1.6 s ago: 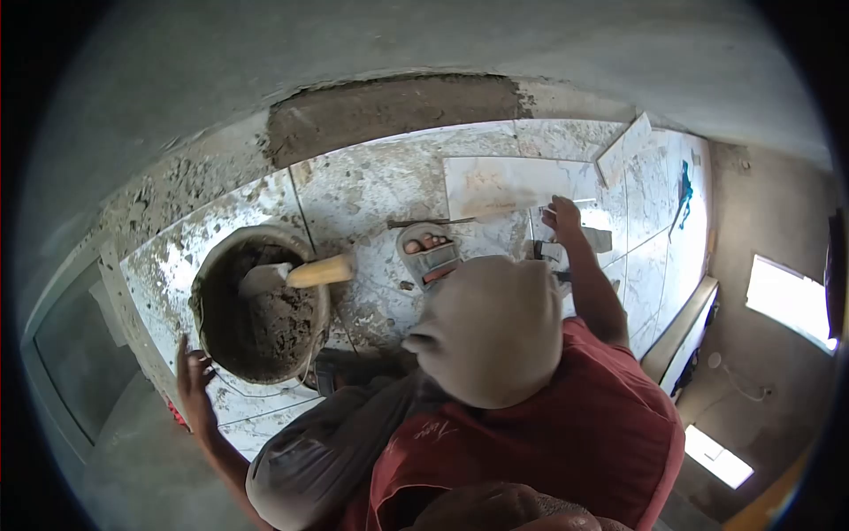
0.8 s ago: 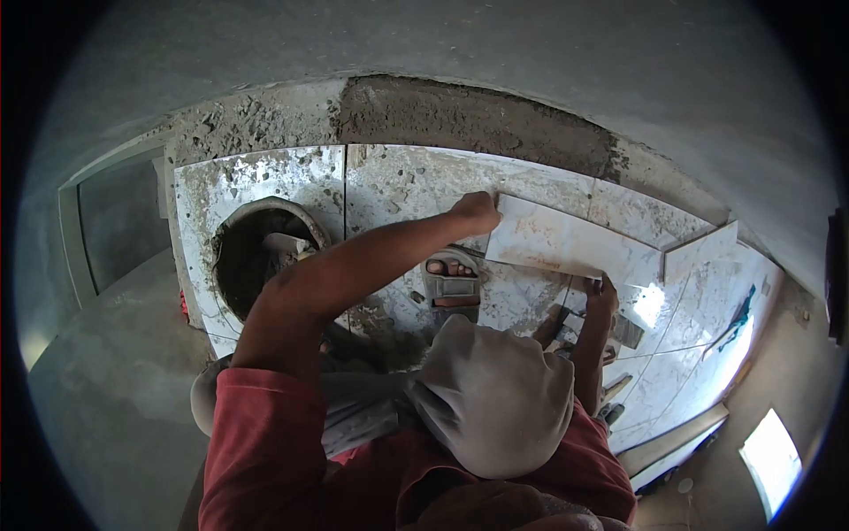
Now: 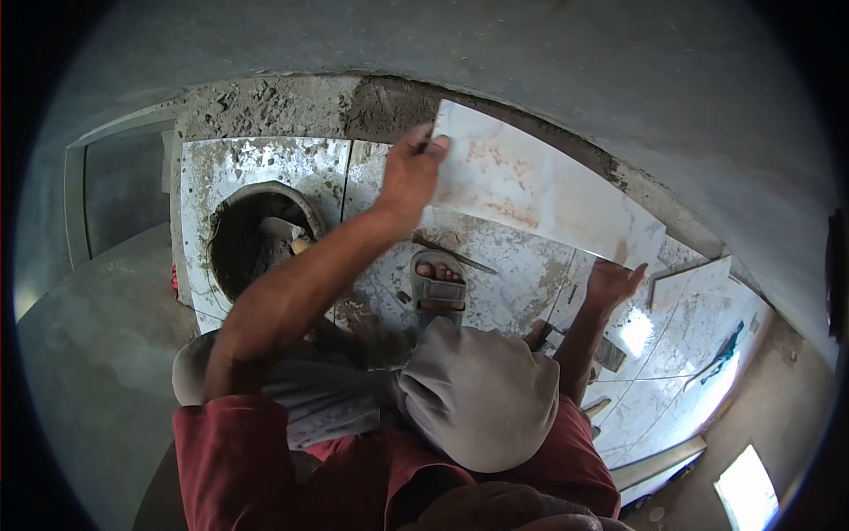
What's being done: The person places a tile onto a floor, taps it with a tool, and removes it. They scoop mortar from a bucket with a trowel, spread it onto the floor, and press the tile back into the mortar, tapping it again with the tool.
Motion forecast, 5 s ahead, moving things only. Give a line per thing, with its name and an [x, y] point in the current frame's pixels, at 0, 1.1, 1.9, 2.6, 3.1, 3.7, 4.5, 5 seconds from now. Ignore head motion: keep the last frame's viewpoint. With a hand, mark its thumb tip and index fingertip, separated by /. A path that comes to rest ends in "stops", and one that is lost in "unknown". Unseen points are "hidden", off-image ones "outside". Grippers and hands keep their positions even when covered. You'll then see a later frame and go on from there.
long white marbled tile with brown back: [549, 190] [477, 133] [477, 129] [486, 135] stops
hatchet with wooden handle: [540, 336] [540, 336] [540, 336] [540, 336] [533, 351] [656, 246] [624, 191] [625, 183]
left hand: [445, 134]/[448, 128] [356, 114]/[358, 104] [358, 125]/[356, 99] [366, 125]/[364, 99] [435, 142]/[463, 108] stops
right hand: [646, 261]/[637, 234] [585, 183]/[591, 175] [573, 193]/[584, 179] [593, 209]/[602, 196] [526, 350]/[542, 353] [632, 240]/[639, 234] [607, 178]/[613, 175] [617, 177]/[624, 171]

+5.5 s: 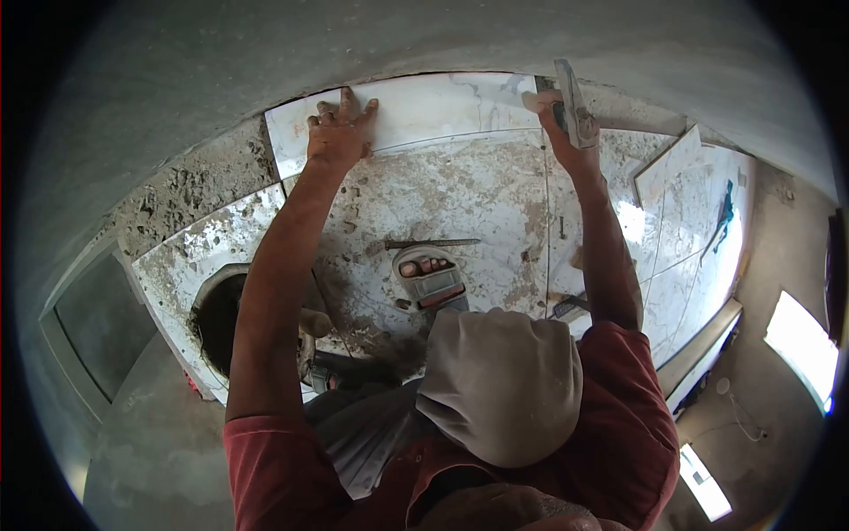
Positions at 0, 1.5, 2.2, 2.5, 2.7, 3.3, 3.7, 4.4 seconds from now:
hatchet with wooden handle: [561, 110] [255, 176] [417, 118] [517, 109] [561, 111] [593, 121] [581, 118] [517, 122]
left hand: [362, 147]/[374, 97] [206, 379]/[185, 331] [202, 273]/[196, 238] [272, 175]/[259, 161] [289, 163]/[271, 153] [291, 164]/[269, 156] [296, 168]/[268, 152] [301, 169]/[273, 147]
right hand: [541, 103]/[546, 97] [248, 184]/[253, 153] [402, 115]/[403, 95] [495, 99]/[494, 86] [539, 100]/[539, 90] [559, 105]/[562, 95] [557, 110]/[559, 100] [497, 113]/[497, 98]

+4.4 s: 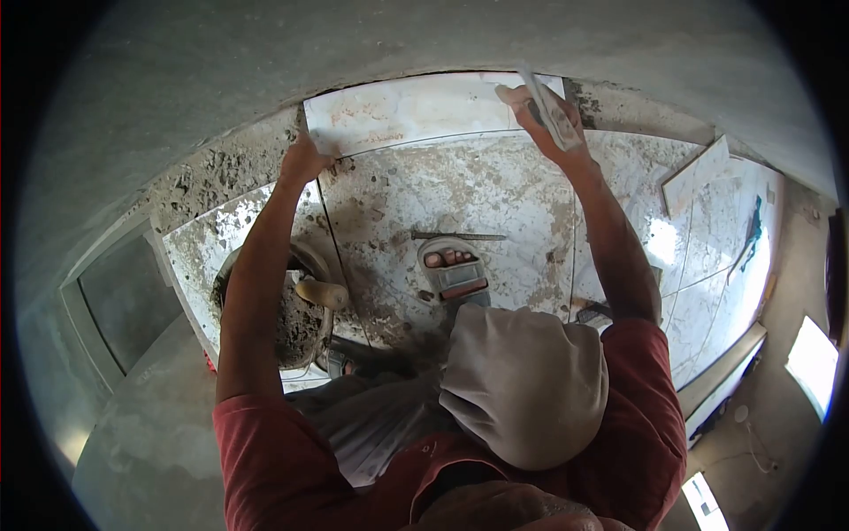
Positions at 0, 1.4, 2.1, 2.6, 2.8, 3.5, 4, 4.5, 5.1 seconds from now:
hatchet with wooden handle: [535, 109] [416, 107] [501, 107] [513, 99] [491, 107] [581, 168] [555, 263] stops
left hand: [334, 157]/[308, 135] [311, 147]/[305, 148] [324, 158]/[309, 154] [334, 154]/[304, 131] [337, 154]/[302, 133] [335, 155]/[302, 139] [323, 143]/[315, 158] [317, 137]/[313, 154] [315, 134]/[311, 153]
right hand: [520, 105]/[519, 91] [389, 111]/[388, 94] [474, 102]/[477, 91] [492, 93]/[492, 83] [474, 97]/[476, 85] [567, 157]/[572, 165] [553, 258]/[561, 267] [559, 120]/[564, 121] [569, 114]/[568, 116]

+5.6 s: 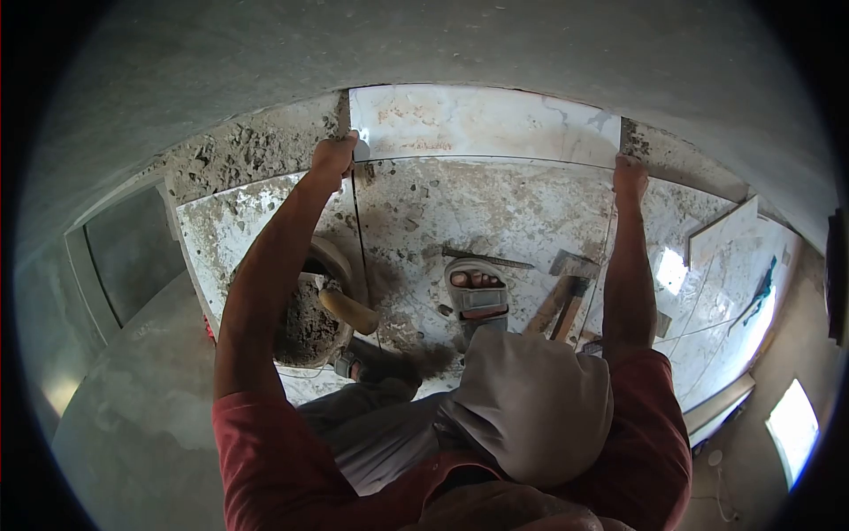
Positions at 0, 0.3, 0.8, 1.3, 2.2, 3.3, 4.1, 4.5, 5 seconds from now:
long white marbled tile with brown back: [487, 122] [486, 124] [484, 124] [490, 125] [495, 166] [488, 161] stops
trowel with yellow wooden handle: [326, 293] [326, 293] [326, 293] [326, 293] [326, 293] [321, 291] [627, 258] [626, 253] [586, 232]
left hand: [357, 128]/[351, 148] [356, 129]/[350, 147] [356, 129]/[353, 145] [356, 129]/[353, 148] [343, 126]/[340, 154] [215, 220]/[207, 217] [234, 251]/[247, 245] [236, 252]/[248, 251] [197, 253]/[219, 237]
right hand: [620, 152]/[621, 153] [620, 151]/[619, 156] [619, 153]/[620, 157] [622, 148]/[618, 153] [642, 158]/[635, 166] [346, 365]/[319, 332] [606, 294]/[621, 279] [615, 282]/[622, 270] [579, 268]/[579, 261]

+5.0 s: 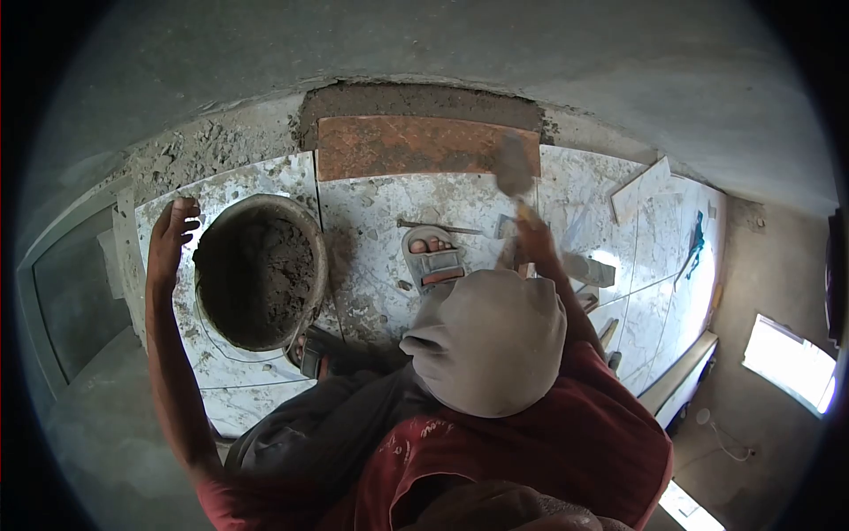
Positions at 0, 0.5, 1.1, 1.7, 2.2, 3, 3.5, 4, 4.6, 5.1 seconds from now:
trowel with yellow wooden handle: [519, 196] [483, 182] [359, 148] [357, 148] [358, 187] [388, 156] [331, 183] [350, 187] [312, 178] [240, 193]
dark mortar bucket: [260, 273] [260, 273] [260, 273] [260, 273] [260, 273] [260, 273] [257, 271] [226, 264] [231, 247] [236, 247]
left hand: [178, 196]/[194, 198] [176, 198]/[193, 200] [153, 203]/[174, 200] [153, 204]/[171, 201] [156, 207]/[173, 204] [159, 236]/[174, 238] [175, 287]/[204, 291] [144, 223]/[160, 241] [146, 248]/[171, 236] [161, 228]/[182, 229]
right hand: [521, 214]/[519, 213] [486, 207]/[489, 208] [363, 184]/[376, 161] [365, 184]/[371, 160] [377, 221]/[376, 198] [388, 196]/[393, 189] [349, 213]/[347, 191] [401, 205]/[392, 176] [345, 203]/[319, 167] [244, 234]/[252, 230]

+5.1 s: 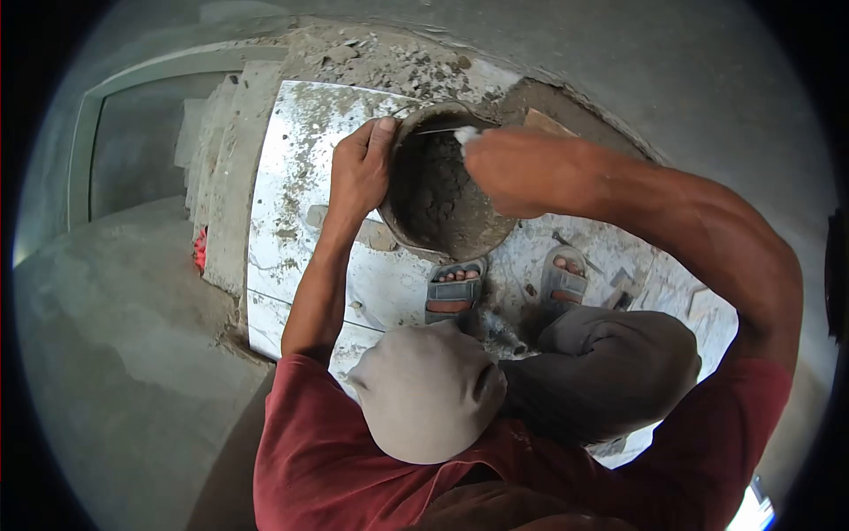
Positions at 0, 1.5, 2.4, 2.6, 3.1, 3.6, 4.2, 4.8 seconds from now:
trowel with yellow wooden handle: [464, 134] [525, 157] [549, 183] [527, 197] [533, 168] [493, 192] [474, 230] [518, 166]
dark mortar bucket: [447, 183] [493, 180] [487, 188] [489, 189] [476, 183] [473, 182] [484, 185] [496, 184]
left hand: [389, 114]/[399, 130] [448, 108]/[460, 118] [435, 121]/[443, 127] [438, 124]/[448, 130] [426, 108]/[438, 119] [417, 100]/[431, 109] [449, 98]/[458, 111] [473, 102]/[477, 115]
right hand: [503, 184]/[508, 185] [554, 193]/[548, 167] [567, 219]/[566, 195] [539, 222]/[541, 206] [588, 196]/[574, 168] [529, 212]/[512, 198] [532, 250]/[510, 225] [549, 195]/[534, 177]

